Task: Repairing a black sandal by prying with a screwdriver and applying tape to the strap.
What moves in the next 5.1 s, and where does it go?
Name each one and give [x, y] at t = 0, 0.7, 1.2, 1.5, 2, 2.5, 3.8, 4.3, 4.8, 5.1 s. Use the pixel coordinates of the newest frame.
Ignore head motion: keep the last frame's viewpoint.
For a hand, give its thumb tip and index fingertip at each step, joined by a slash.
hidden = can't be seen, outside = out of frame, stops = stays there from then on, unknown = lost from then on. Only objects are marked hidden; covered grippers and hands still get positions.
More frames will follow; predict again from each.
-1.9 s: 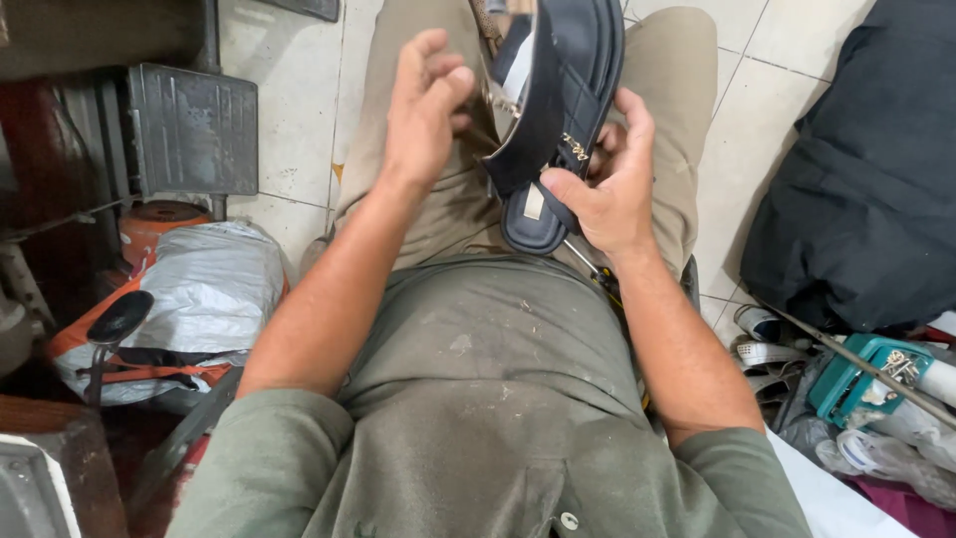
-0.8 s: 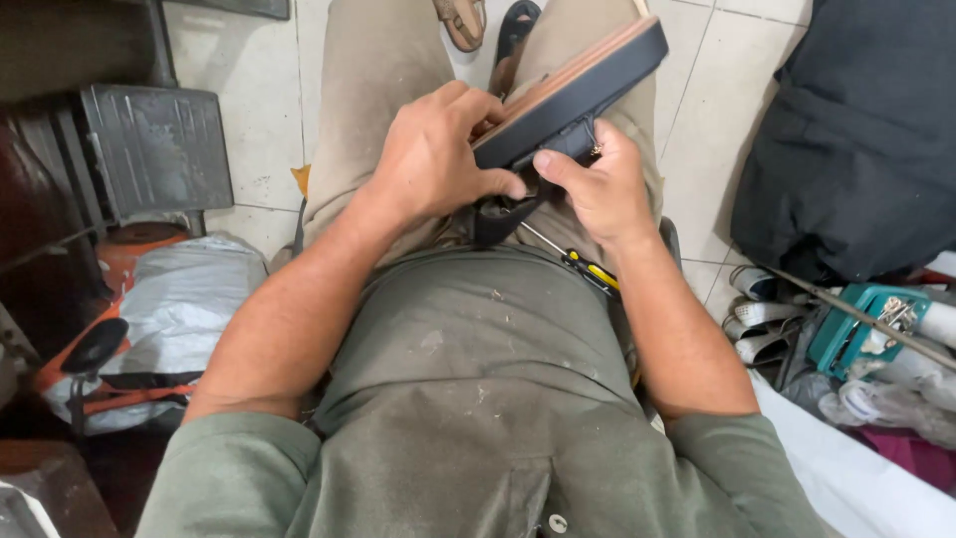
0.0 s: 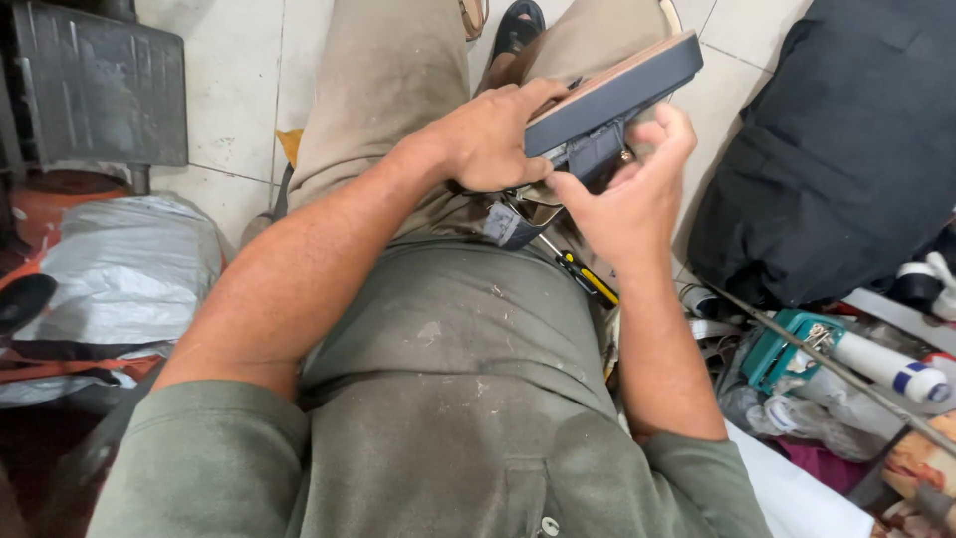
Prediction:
black sandal sole with brown underside: [586, 108] [563, 108] [551, 70] [526, 88] [514, 64] [530, 111] [525, 112] [551, 86] stops
black sandal strap with gold chain: [580, 167] [552, 210] [626, 215] [539, 213] [475, 133] [499, 143] [626, 193] [678, 80] [623, 54] [621, 79]
worn strip of white tape: hidden hidden [647, 218] [512, 242] [489, 143] [516, 149] [626, 204] [680, 92] [622, 52] [622, 87]
left hand: [542, 171]/[566, 94] [534, 151]/[573, 93] [523, 142]/[557, 91] [515, 150]/[534, 113] [528, 94]/[510, 62] [574, 52]/[540, 39] outside [511, 53]/outside [492, 120]/[515, 83] unknown
right hand: [556, 176]/[659, 111] [579, 168]/[622, 203] [593, 140]/[652, 146] [568, 174]/[567, 122] [501, 158]/[518, 141] [541, 178]/[554, 185] [611, 265]/[588, 239] [650, 164]/[641, 102] [620, 119]/[611, 84] [620, 150]/[629, 79]

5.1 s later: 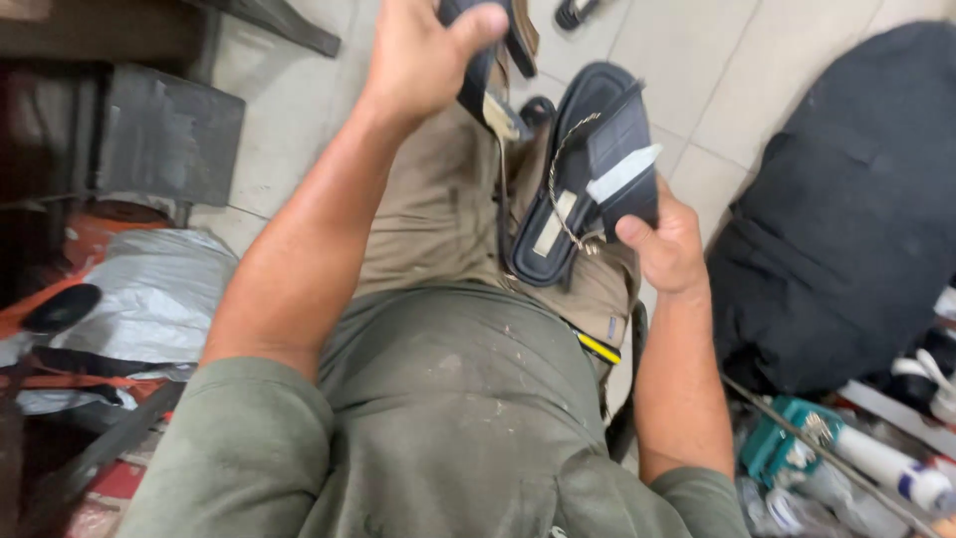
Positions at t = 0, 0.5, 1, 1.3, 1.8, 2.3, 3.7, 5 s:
black sandal strap with gold chain: [623, 167] [539, 161] [563, 137] [619, 106] [678, 50] [637, 52] [613, 30] [610, 55]
worn strip of white tape: [623, 173] [550, 173] [556, 138] [620, 104] [700, 74] [656, 64] [625, 33] [614, 70]
right hand: [620, 222]/[629, 168] [575, 219]/[577, 197] [607, 169]/[658, 91] [654, 145]/[678, 110] [704, 117]/[715, 89] [681, 120]/[744, 66] [621, 93]/[650, 100] [596, 119]/[631, 95]

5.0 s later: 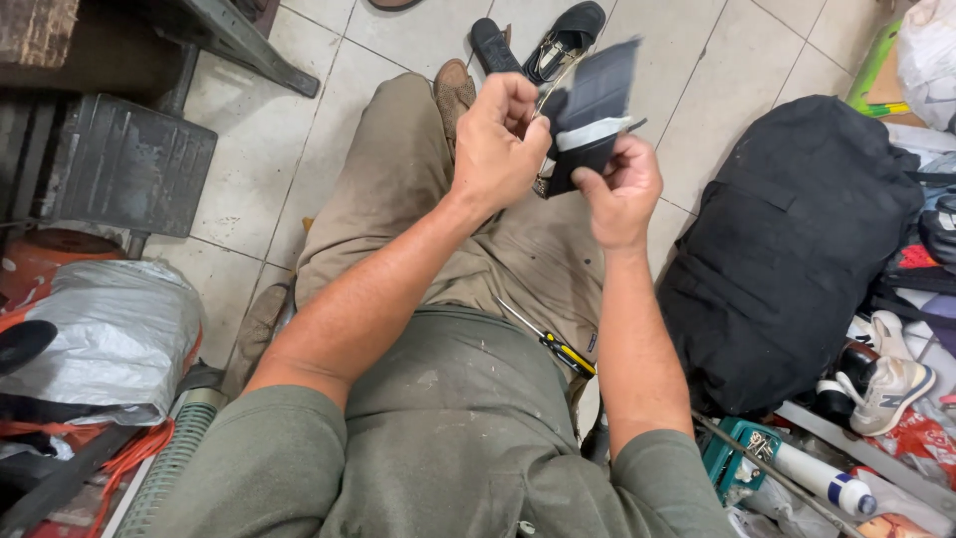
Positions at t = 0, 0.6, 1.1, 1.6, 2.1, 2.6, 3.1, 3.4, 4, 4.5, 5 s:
black sandal strap with gold chain: [590, 120] [572, 130] [575, 128] [560, 124] [550, 131] [531, 119] [534, 127] [529, 148] [530, 142] [539, 147] [531, 143]
worn strip of white tape: [593, 131] [580, 136] [587, 126] [568, 128] [563, 135] [549, 126] [545, 152] [543, 147] [539, 137] [540, 155] [535, 155]
left hand: [541, 124]/[532, 106] [543, 187]/[564, 150] [516, 169]/[496, 136] [538, 181]/[567, 178] [547, 173]/[485, 90] [539, 148]/[493, 105] [543, 169]/[512, 125] [544, 179]/[520, 140] [532, 154]/[503, 121] [520, 170]/[518, 126] [515, 160]/[510, 121]
right hand: [576, 170]/[605, 151] [550, 176]/[576, 161] [568, 170]/[593, 146] [548, 169]/[575, 152] [547, 177]/[570, 158] [549, 170]/[557, 160] [569, 141]/[575, 136] [558, 147]/[564, 126] [554, 167]/[562, 150] [564, 156]/[568, 158] [568, 159]/[564, 159]

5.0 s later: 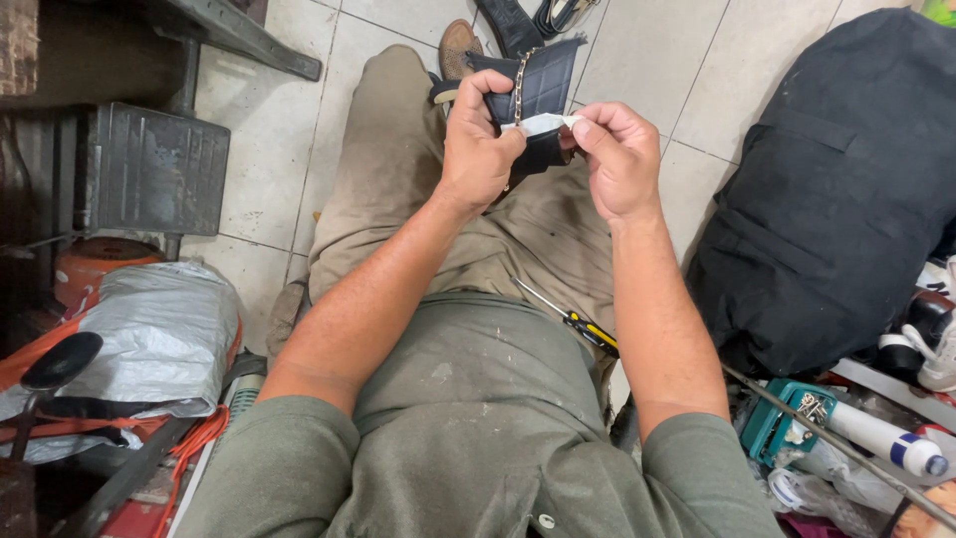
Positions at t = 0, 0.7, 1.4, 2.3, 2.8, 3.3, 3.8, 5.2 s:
black sandal strap with gold chain: [535, 112] [542, 113] [538, 129] [492, 102] [486, 62] outside outside outside
worn strip of white tape: [541, 124] [555, 129] [550, 141] [631, 166] [624, 159] [617, 151] [607, 141] [607, 141]
left hand: [520, 132]/[509, 90] [539, 133]/[514, 96] [534, 122]/[522, 111] [481, 77]/[465, 71] [492, 25]/[474, 22] outside outside [252, 42]/[278, 6]
right hand: [577, 125]/[574, 126] [589, 133]/[587, 139] [575, 140]/[577, 145] [635, 161]/[645, 154] [679, 140]/[706, 116] [591, 129]/[595, 119] [613, 64]/[632, 55] outside

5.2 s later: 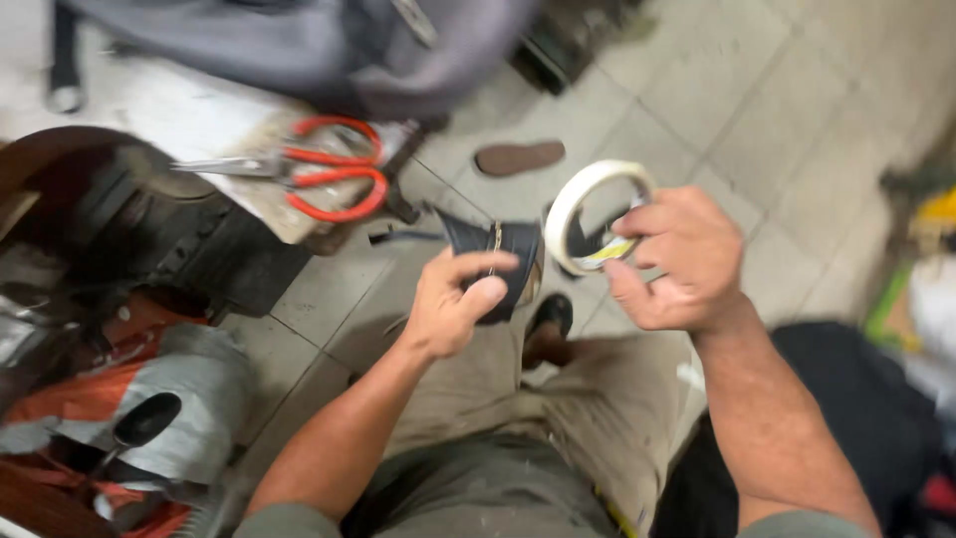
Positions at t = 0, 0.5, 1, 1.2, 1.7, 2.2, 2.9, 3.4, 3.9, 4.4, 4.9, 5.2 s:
black sandal strap with gold chain: [497, 262] [714, 408] [708, 482] [662, 451] [692, 535] [692, 535] [692, 535] [692, 535] [692, 535] [692, 535] [625, 431] [653, 423]
roll of masking tape: [600, 217] [656, 394] [716, 453] [698, 457] [669, 480] [669, 485] [673, 499] [641, 513] [610, 527] stops
fresh strip of masking tape: hidden hidden hidden hidden hidden hidden [640, 482] [608, 436] [574, 387] [620, 497] [690, 436] [733, 398]
left hand: [504, 287]/[515, 264] [645, 405]/[650, 389] [626, 441]/[659, 409] [609, 418]/[618, 384] [630, 464]/[647, 431] [645, 489]/[648, 443] [616, 465]/[613, 448] [633, 524]/[680, 487] [567, 373]/[574, 362] [680, 515]/[684, 470] [589, 444]/[614, 376] [634, 416]/[641, 377]
right hand: [601, 259]/[646, 274] [689, 413]/[690, 392] [718, 470]/[738, 470] [699, 479]/[717, 480] [663, 514]/[684, 512] [654, 516]/[674, 524] [663, 506]/[663, 487] [651, 521]/[646, 525] outside/[582, 514] [618, 476]/[629, 498] [632, 462]/[676, 445] [655, 418]/[725, 395]

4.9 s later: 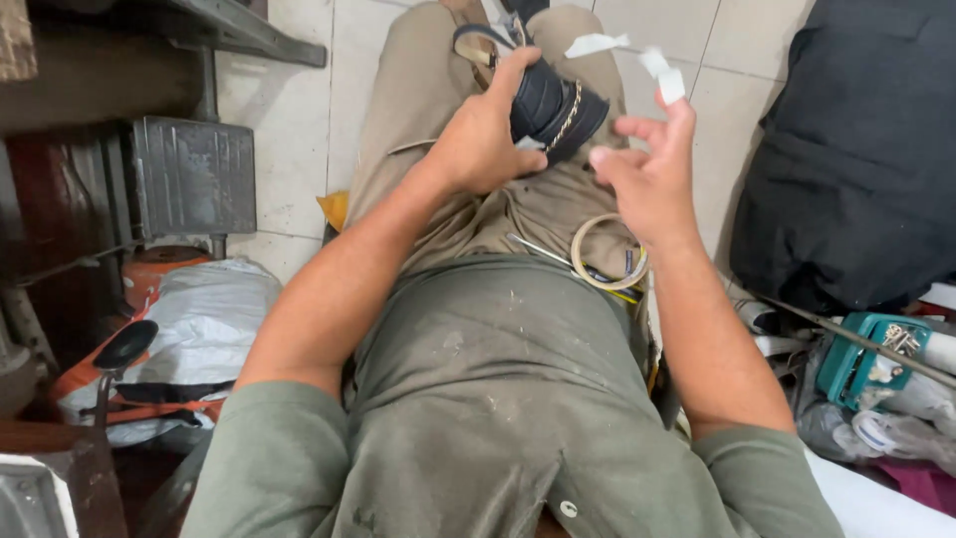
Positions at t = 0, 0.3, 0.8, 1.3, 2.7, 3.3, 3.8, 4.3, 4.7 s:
black sandal strap with gold chain: [556, 112] [556, 62] [521, 15] outside outside [535, 11] [562, 7] [553, 15] [583, 16]
fresh strip of masking tape: [665, 76] outside outside outside outside outside outside outside outside
left hand: [540, 162]/[533, 56] [549, 80]/[535, 16] [528, 50]/[492, 36] [495, 22]/outside [537, 55]/[523, 34] [505, 51]/[517, 61] [545, 82]/[513, 41] [525, 74]/[521, 73] [446, 109]/[483, 72]
right hand: [600, 154]/[654, 101] [590, 69]/outside outside [566, 20]/outside [557, 12]/outside [561, 25]/outside [592, 11]/outside [582, 26]/outside [618, 31]/outside

